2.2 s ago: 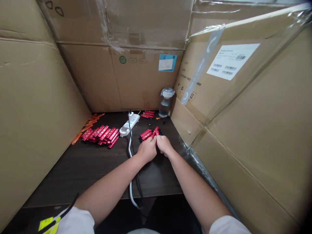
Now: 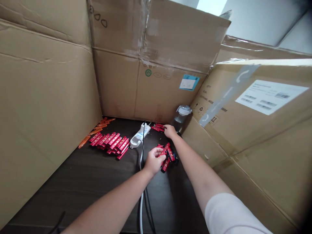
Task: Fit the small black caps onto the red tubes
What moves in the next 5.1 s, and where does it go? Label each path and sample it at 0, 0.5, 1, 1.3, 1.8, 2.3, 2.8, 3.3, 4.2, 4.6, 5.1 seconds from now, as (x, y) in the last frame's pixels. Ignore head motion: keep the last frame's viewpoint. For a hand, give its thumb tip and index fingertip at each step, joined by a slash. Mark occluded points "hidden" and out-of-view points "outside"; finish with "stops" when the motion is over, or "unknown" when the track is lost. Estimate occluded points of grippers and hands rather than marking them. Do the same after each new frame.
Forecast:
left hand: (167, 156)/(164, 151) (167, 158)/(165, 152) (165, 156)/(163, 151) (165, 155)/(164, 151) (170, 156)/(168, 150) (170, 157)/(168, 150) (165, 153)/(165, 148) (166, 159)/(165, 153) (129, 149)/(123, 139) (131, 149)/(126, 139) (128, 144)/(125, 136)
right hand: (165, 129)/(162, 127) (161, 128)/(163, 126) (164, 129)/(163, 130) (167, 149)/(165, 151) (169, 153)/(169, 153) (168, 154)/(170, 156) (178, 148)/(178, 150) (170, 148)/(169, 149) (173, 150)/(172, 152) stops

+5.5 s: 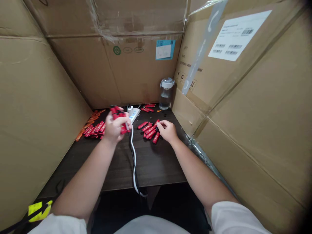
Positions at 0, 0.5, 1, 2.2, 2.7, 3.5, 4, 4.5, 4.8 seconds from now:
bunch of red tubes: (120, 120) (148, 132) (148, 134) (149, 134) (149, 134) (145, 130) stops
left hand: (130, 119)/(125, 111) (156, 133)/(152, 127) (158, 136)/(153, 129) (156, 135)/(154, 131) (155, 138)/(153, 135) (153, 132)/(150, 126) (153, 134)/(151, 129) stops
right hand: (157, 124)/(157, 125) (153, 130)/(151, 130) (153, 133)/(152, 131) (156, 130)/(156, 136) (154, 131)/(155, 136) (151, 128)/(152, 128) (150, 131)/(153, 131) (153, 131)/(156, 132) (156, 127)/(159, 128)

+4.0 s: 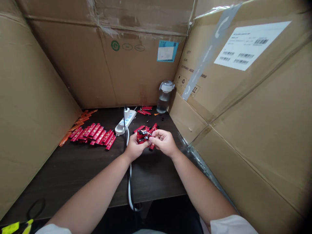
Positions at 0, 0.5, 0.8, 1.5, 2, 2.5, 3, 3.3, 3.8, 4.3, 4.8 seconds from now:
bunch of red tubes: (143, 136) (144, 137) (145, 136) (144, 137) (146, 138) (145, 141) (147, 141) (148, 141) (147, 139) (145, 143) (144, 143)
left hand: (152, 141)/(150, 135) (153, 142)/(152, 136) (152, 141)/(151, 135) (146, 135)/(145, 133) (153, 142)/(151, 132) (152, 136)/(150, 133) (154, 140)/(152, 134) (155, 141)/(153, 136) (152, 141)/(152, 137) (153, 140)/(152, 139) (151, 140)/(151, 141)
right hand: (149, 138)/(152, 138) (152, 138)/(155, 139) (155, 133)/(158, 135) (154, 131)/(154, 132) (149, 137)/(147, 138) (153, 133)/(150, 135) (154, 136)/(153, 140) (153, 138)/(153, 143) (154, 135)/(154, 141) unknown

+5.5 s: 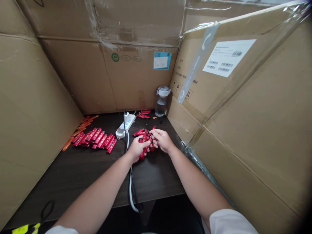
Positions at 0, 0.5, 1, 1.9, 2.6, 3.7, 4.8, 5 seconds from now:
left hand: (153, 141)/(150, 139) (152, 141)/(150, 139) (149, 137)/(146, 132) (153, 141)/(151, 137) (149, 138)/(148, 133) (150, 137)/(150, 135) (150, 143)/(153, 137) (150, 143)/(151, 138)
right hand: (152, 132)/(150, 133) (151, 133)/(152, 135) (150, 135)/(149, 135) (150, 138)/(152, 140) (154, 130)/(157, 131) (152, 135)/(148, 135) (152, 137)/(153, 143) (151, 136)/(152, 143)

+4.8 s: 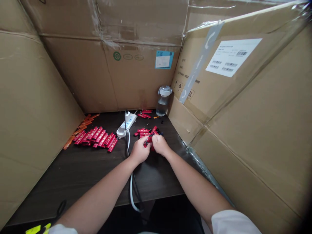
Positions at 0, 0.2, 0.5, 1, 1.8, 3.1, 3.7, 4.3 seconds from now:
left hand: (151, 143)/(154, 137) (151, 143)/(152, 138) (152, 140)/(150, 137) (149, 139)/(150, 131) (148, 140)/(151, 131) (150, 146)/(152, 139) (153, 140)/(153, 133) (151, 137)/(151, 142)
right hand: (153, 136)/(154, 143) (152, 136)/(153, 142) (154, 133)/(154, 140) (149, 136)/(150, 137) (150, 134)/(151, 136) (154, 135)/(154, 136) (150, 138)/(148, 136) (152, 137)/(150, 139)

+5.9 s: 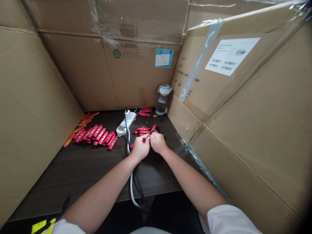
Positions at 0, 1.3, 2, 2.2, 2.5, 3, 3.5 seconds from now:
left hand: (151, 137)/(152, 134) (149, 134)/(149, 131) (152, 137)/(154, 134) (150, 136)/(154, 133) (144, 140)/(151, 135) (144, 135)/(148, 128) (151, 137)/(151, 130)
right hand: (152, 134)/(153, 141) (149, 135)/(150, 135) (154, 135)/(156, 136) (155, 133)/(157, 134) (154, 129)/(158, 131) (152, 132)/(151, 134) (151, 133)/(148, 132)

